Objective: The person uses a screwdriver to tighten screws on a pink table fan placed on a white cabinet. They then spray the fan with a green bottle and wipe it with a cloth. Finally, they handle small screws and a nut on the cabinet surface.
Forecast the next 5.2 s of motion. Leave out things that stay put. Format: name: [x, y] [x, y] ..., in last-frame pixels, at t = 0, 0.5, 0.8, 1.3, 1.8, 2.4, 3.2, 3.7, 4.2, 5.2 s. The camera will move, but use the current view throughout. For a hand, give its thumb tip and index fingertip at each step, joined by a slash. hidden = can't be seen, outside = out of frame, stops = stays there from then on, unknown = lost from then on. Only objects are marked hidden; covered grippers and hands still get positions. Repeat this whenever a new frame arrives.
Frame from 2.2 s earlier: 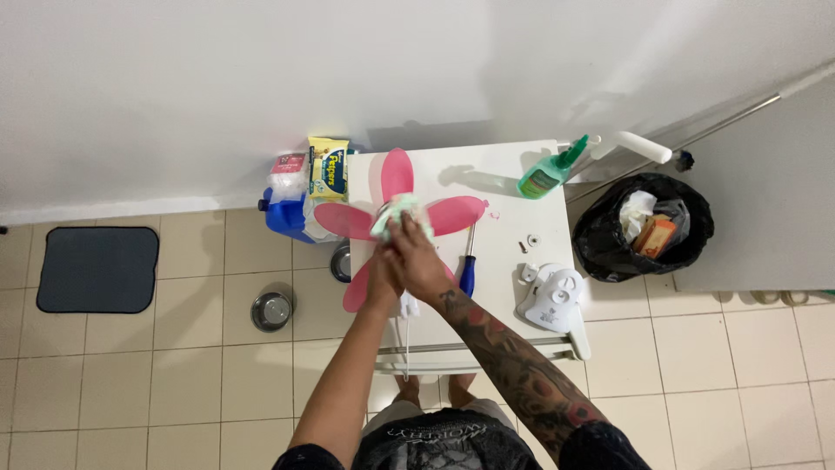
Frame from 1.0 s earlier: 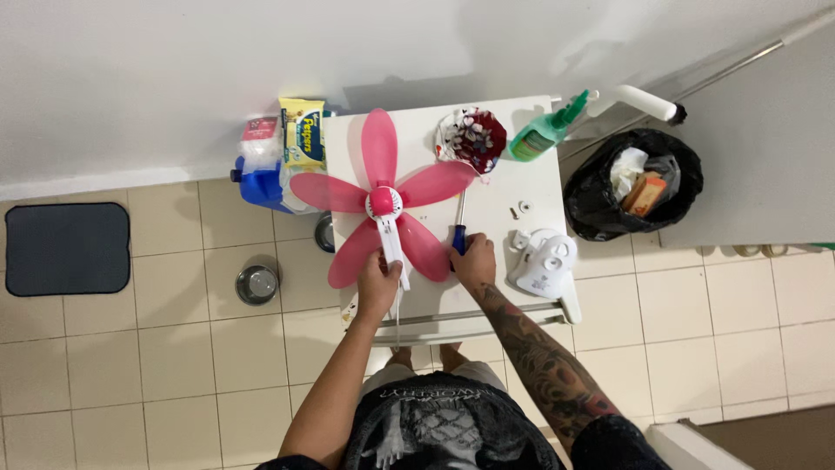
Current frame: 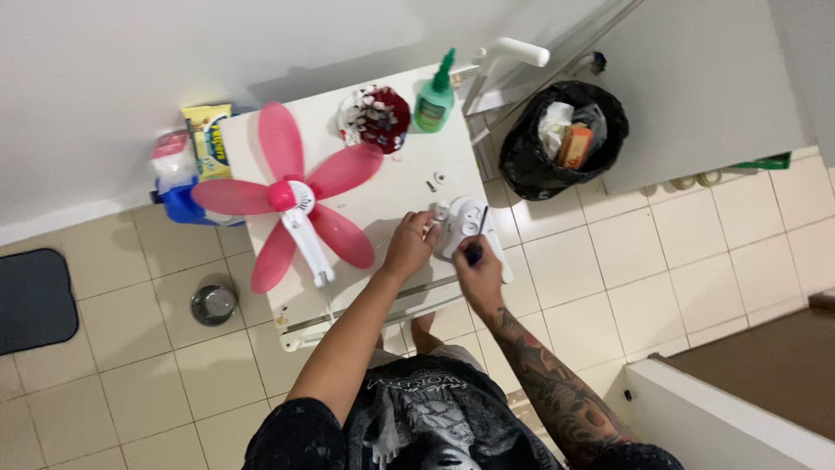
blue-handled screwdriver: [476, 245] [507, 230] [509, 221] [472, 204] [403, 224] [401, 236] stops
small white plastic knob: [437, 213] [440, 214] [433, 215] [407, 205] [382, 215] [382, 216] [394, 226] stops
small metal bolt: [431, 185] [431, 185] [431, 185] [431, 185] [431, 185] [415, 203] [389, 231] [397, 255] [390, 266] [387, 268]
left hand: [437, 228]/[434, 215] [437, 220]/[438, 200] [435, 221]/[430, 206] [418, 208]/[411, 199] [389, 219]/[379, 208] [388, 221]/[375, 211] [383, 238]/[381, 228] [393, 269]/[388, 259] [381, 276]/[382, 269] [378, 280]/[375, 278]
right hand: [457, 248]/[463, 246] [486, 232]/[487, 223] [486, 225]/[484, 217] [446, 215]/[445, 216] [403, 247]/[418, 230] [429, 202]/[431, 191] [398, 230]/[399, 223] [408, 253]/[403, 257] [395, 266]/[395, 274] [392, 274]/[390, 268]

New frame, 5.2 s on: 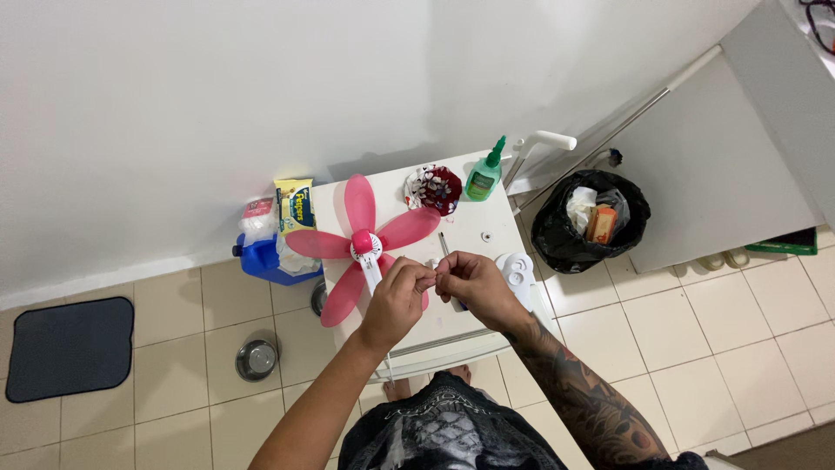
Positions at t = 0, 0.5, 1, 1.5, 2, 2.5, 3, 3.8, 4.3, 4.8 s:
right hand: [439, 278]/[437, 274] [441, 283]/[445, 278] [441, 288]/[451, 281] [444, 297]/[453, 288] [449, 285]/[456, 279] [447, 282]/[452, 281] [442, 281]/[441, 267] [440, 277]/[433, 262] [432, 277]/[432, 273] [435, 291]/[438, 278]

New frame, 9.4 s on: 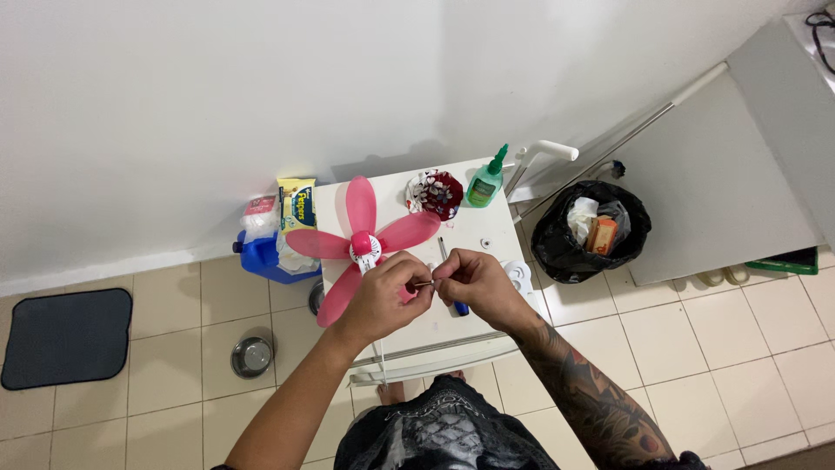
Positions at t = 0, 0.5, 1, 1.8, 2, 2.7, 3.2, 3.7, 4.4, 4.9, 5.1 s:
small metal bolt: [427, 283] [434, 280] [434, 280] [449, 269] [452, 263] [456, 265] [459, 263] [459, 266] [460, 270] stops
left hand: [431, 291]/[427, 280] [433, 288]/[427, 285] [431, 282]/[426, 289] [447, 263]/[443, 272] [450, 256]/[448, 274] [454, 266]/[453, 279] [456, 263]/[453, 268] [455, 258]/[460, 281] [458, 274]/[455, 275] [460, 281]/[457, 273] [457, 283]/[455, 275]
right hand: [442, 285]/[440, 281] [440, 287]/[443, 286] [438, 296]/[443, 286] [452, 278]/[460, 271] [457, 271]/[463, 265] [461, 272]/[469, 265] [462, 274]/[471, 265] [465, 276]/[470, 266] [465, 281]/[471, 271] stops

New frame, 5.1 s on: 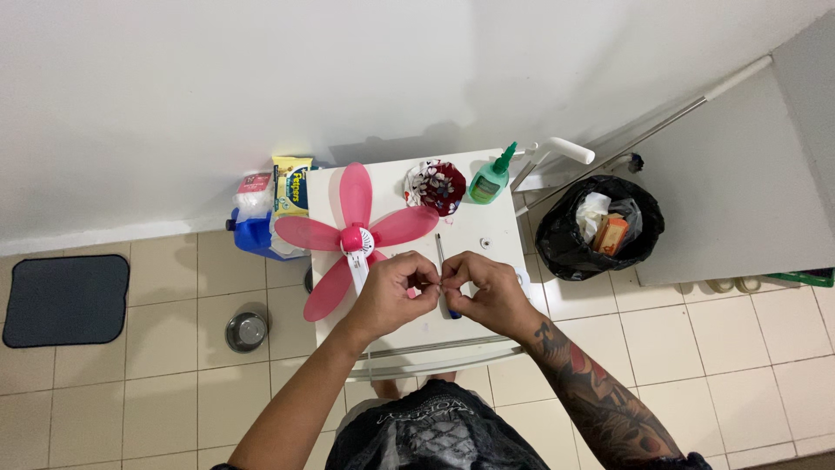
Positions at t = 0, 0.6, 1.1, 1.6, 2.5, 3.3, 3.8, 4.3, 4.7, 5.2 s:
small metal bolt: [440, 285] [441, 283] [441, 287] [440, 292] [444, 289] [446, 293] [447, 295] [447, 296] [423, 269] [402, 211]
left hand: [437, 292]/[435, 284] [441, 289]/[437, 281] [436, 296]/[432, 289] [437, 287]/[434, 285] [441, 301]/[435, 292] [444, 299]/[442, 291] [446, 304]/[442, 293] [443, 287]/[445, 292] [416, 264]/[416, 264] [400, 214]/[400, 215]
right hand: [448, 294]/[455, 286] [448, 296]/[453, 283] [449, 301]/[454, 288] [449, 300]/[452, 290] [447, 293]/[445, 293] [450, 298]/[451, 293] [452, 298]/[453, 295] [451, 299]/[455, 291] [449, 244]/[451, 238] [430, 207]/[450, 201]

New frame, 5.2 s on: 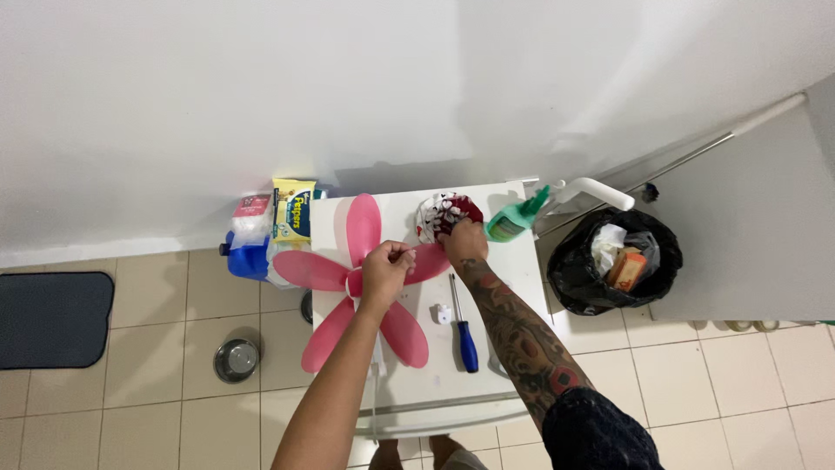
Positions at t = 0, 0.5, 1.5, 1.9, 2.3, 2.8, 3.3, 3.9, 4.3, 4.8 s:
red and white patterned cloth: [447, 214] [447, 193] [460, 419] outside outside outside [508, 469] [486, 448] [476, 439] [478, 442]
small metal bolt: [414, 248] [410, 237] [437, 350] [455, 366] [468, 364] [475, 383] [463, 361] [455, 331] [458, 351] [457, 355]
left hand: [412, 252]/[412, 253] [412, 234]/[412, 234] [434, 353]/[425, 346] [452, 367]/[443, 360] [458, 362]/[453, 358] [467, 387]/[465, 381] [458, 374]/[452, 366] [438, 350]/[458, 321] [447, 365]/[449, 349] [443, 365]/[449, 353]
right hand: [441, 237]/[463, 231] [452, 207]/[462, 202] [505, 328]/[456, 320] [470, 367]/[467, 330] [472, 356]/[465, 337] [480, 367]/[478, 362] [492, 341]/[485, 330] [494, 334]/[465, 327] [470, 336]/[456, 336] [460, 338]/[450, 339]

